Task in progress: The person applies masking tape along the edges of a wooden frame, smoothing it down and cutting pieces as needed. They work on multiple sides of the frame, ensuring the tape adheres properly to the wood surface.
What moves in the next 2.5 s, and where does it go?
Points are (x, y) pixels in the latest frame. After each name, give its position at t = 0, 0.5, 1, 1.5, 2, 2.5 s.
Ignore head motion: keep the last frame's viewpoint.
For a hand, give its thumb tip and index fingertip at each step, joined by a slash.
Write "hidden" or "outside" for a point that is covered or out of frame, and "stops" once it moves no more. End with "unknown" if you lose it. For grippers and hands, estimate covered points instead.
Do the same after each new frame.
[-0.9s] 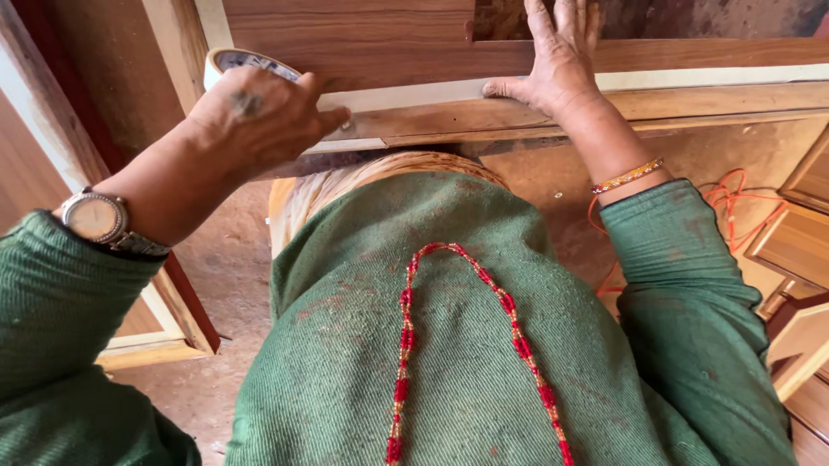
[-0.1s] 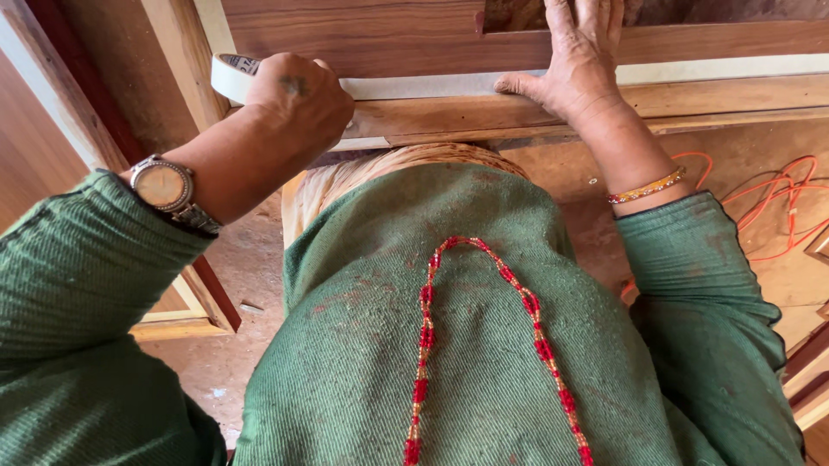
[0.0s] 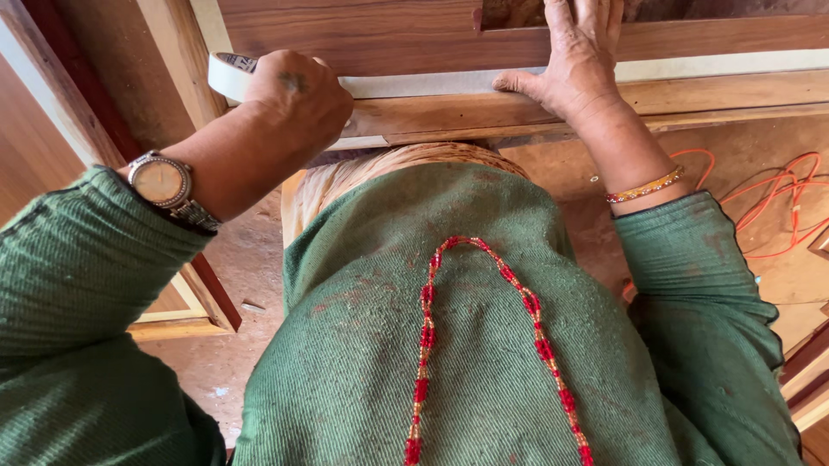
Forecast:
roll of masking tape: (241, 78) (240, 69) (248, 63) (282, 84) (186, 107) (94, 129)
left hand: (322, 121)/(340, 102) (331, 108)/(328, 98) (340, 103)/(331, 98) (301, 121)/(309, 74) (166, 116)/(99, 65) (146, 121)/(89, 122)

